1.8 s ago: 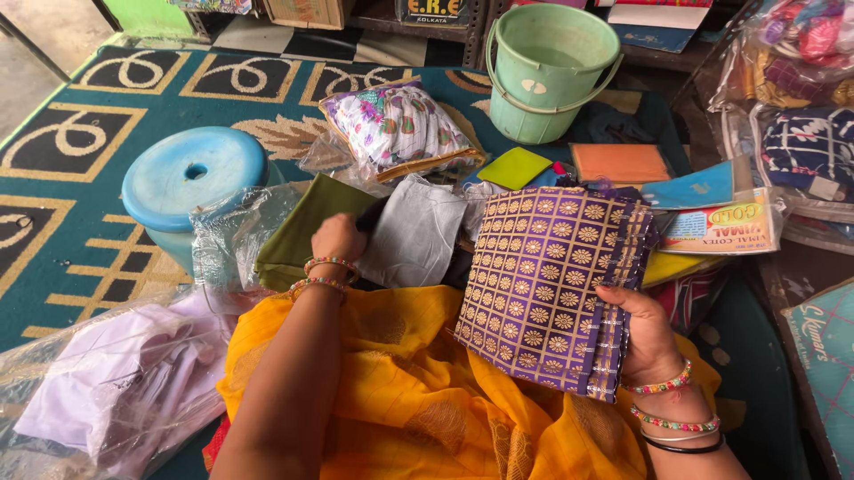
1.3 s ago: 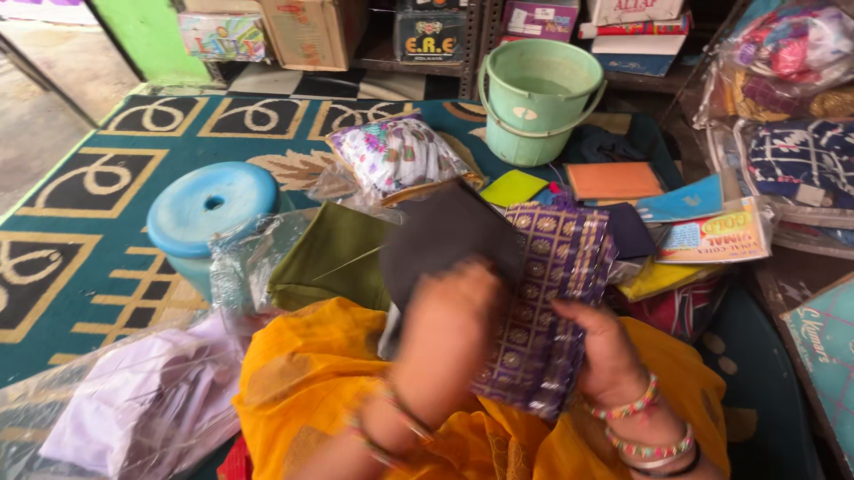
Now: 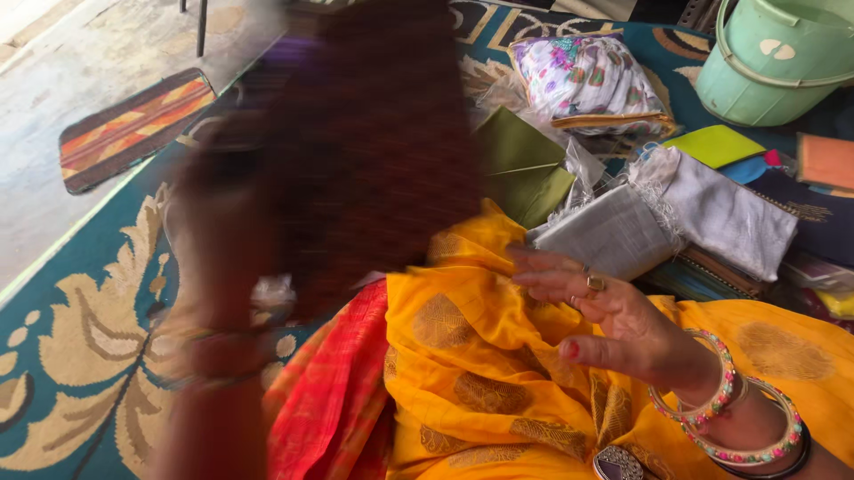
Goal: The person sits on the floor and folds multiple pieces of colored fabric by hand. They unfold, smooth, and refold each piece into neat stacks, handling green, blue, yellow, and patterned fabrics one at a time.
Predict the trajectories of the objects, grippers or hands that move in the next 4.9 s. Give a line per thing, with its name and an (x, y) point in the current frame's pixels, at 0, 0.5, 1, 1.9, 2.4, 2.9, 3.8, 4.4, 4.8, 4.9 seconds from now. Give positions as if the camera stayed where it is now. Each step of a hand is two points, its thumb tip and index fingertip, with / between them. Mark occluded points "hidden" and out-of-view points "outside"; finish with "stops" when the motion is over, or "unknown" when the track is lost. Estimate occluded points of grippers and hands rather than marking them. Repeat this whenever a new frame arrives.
purple and gold patterned fabric: (367, 153) (266, 268) hidden hidden hidden hidden hidden hidden hidden hidden
grey folded fabric with frayed edge: (607, 236) (607, 236) (607, 236) (658, 200) outside (812, 215) (767, 187) (733, 190) stops
olive green folded fabric: (518, 167) (518, 167) (518, 167) (518, 167) (518, 167) (518, 167) (518, 167) (518, 167) (544, 160) (568, 144)
left hand: (284, 142)/(280, 128) (260, 301)/(251, 292) (486, 242)/(493, 217) (589, 212)/(588, 208) (757, 110)/(760, 99) (697, 247)/(705, 247) (709, 204)/(717, 174) (555, 171)/(559, 136) (486, 152)/(469, 139) (502, 130)/(489, 122)
right hand: (568, 350)/(522, 286) (449, 304)/(395, 282) (521, 234)/(484, 212) (645, 248)/(672, 217) (721, 233)/(717, 219) (794, 247)/(787, 238) (693, 229)/(734, 204) (707, 235)/(741, 213) (724, 230)/(759, 208) (733, 230)/(770, 210)

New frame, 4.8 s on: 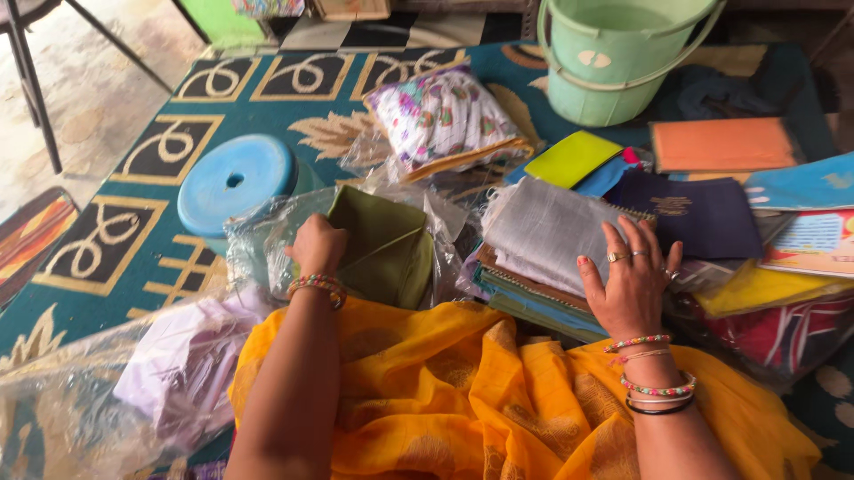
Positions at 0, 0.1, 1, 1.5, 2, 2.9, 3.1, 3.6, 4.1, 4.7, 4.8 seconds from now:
olive green folded fabric: (376, 249) (372, 242) (499, 315) (504, 320) (512, 322) (524, 330) (526, 350) (506, 337) (508, 324) (518, 330) (518, 325)
left hand: (346, 235)/(326, 225) (343, 216)/(330, 210) (457, 278)/(436, 240) (531, 318)/(501, 257) (514, 352)/(511, 300) (507, 337)/(511, 294) (492, 308)/(480, 288) (489, 325)/(462, 317) (432, 354)/(422, 284) (439, 301)/(425, 269) (441, 305)/(424, 248)
right hand: (581, 259)/(606, 227) (587, 260)/(612, 230) (584, 280)/(537, 271) (575, 292)/(538, 277) (602, 289)/(563, 277) (579, 298)/(552, 282) (554, 313)/(533, 290) (539, 307)/(530, 297) (590, 285)/(578, 272) (595, 280)/(581, 273) (597, 281)/(585, 274)

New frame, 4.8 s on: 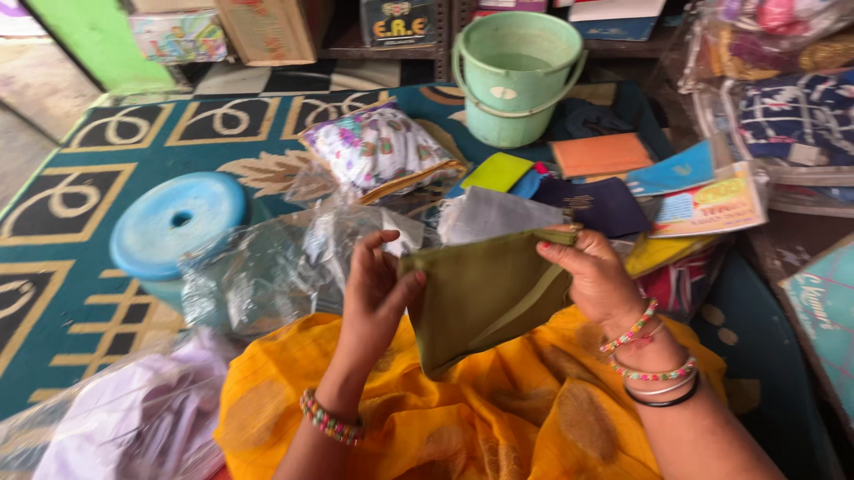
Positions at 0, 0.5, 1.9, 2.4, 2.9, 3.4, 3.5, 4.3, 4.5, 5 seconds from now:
olive green folded fabric: (487, 296) (491, 280) (518, 211) (516, 214) (514, 221) (520, 216) (520, 219) (516, 230) (472, 238) (472, 238)
left hand: (425, 283)/(402, 235) (440, 272)/(444, 274) (514, 263)/(529, 239) (465, 203)/(450, 184) (461, 203)/(454, 198) (480, 207)/(479, 181) (500, 222)/(502, 192) (511, 236)/(508, 205) (554, 218)/(554, 197) (586, 232)/(585, 227)
right hand: (544, 246)/(533, 243) (563, 242)/(554, 230) (556, 221)/(554, 204) (550, 225)/(550, 197) (541, 230)/(540, 205) (539, 230)/(545, 199) (540, 234)/(545, 197) (515, 249)/(522, 212) (586, 207)/(587, 199) (644, 213)/(643, 211)

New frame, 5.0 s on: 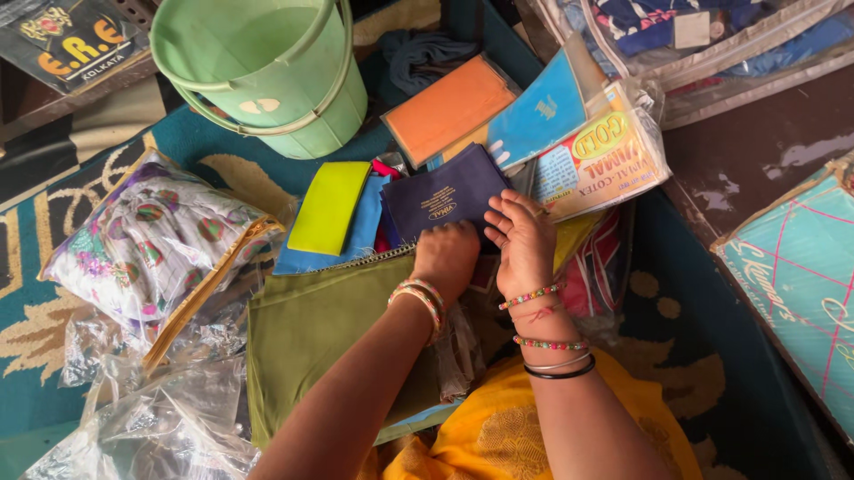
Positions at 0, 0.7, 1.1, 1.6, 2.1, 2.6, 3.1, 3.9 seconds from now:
navy folded fabric with gold stamp: (447, 197) (333, 143) (346, 312) (345, 310) (338, 309) (341, 310) (345, 339) (334, 355)
left hand: (460, 243)/(457, 235) (298, 170)/(277, 152) (413, 313)/(393, 298) (403, 312)/(396, 282) (413, 311)/(404, 279) (415, 314)/(409, 289) (293, 356)/(282, 331) (264, 361)/(264, 347)
right hand: (509, 202)/(509, 195) (501, 195)/(486, 159) (417, 237)/(378, 243) (417, 246)/(384, 251) (408, 253)/(393, 272) (402, 257)/(397, 275) (382, 286)/(352, 299) (397, 346)/(381, 331)

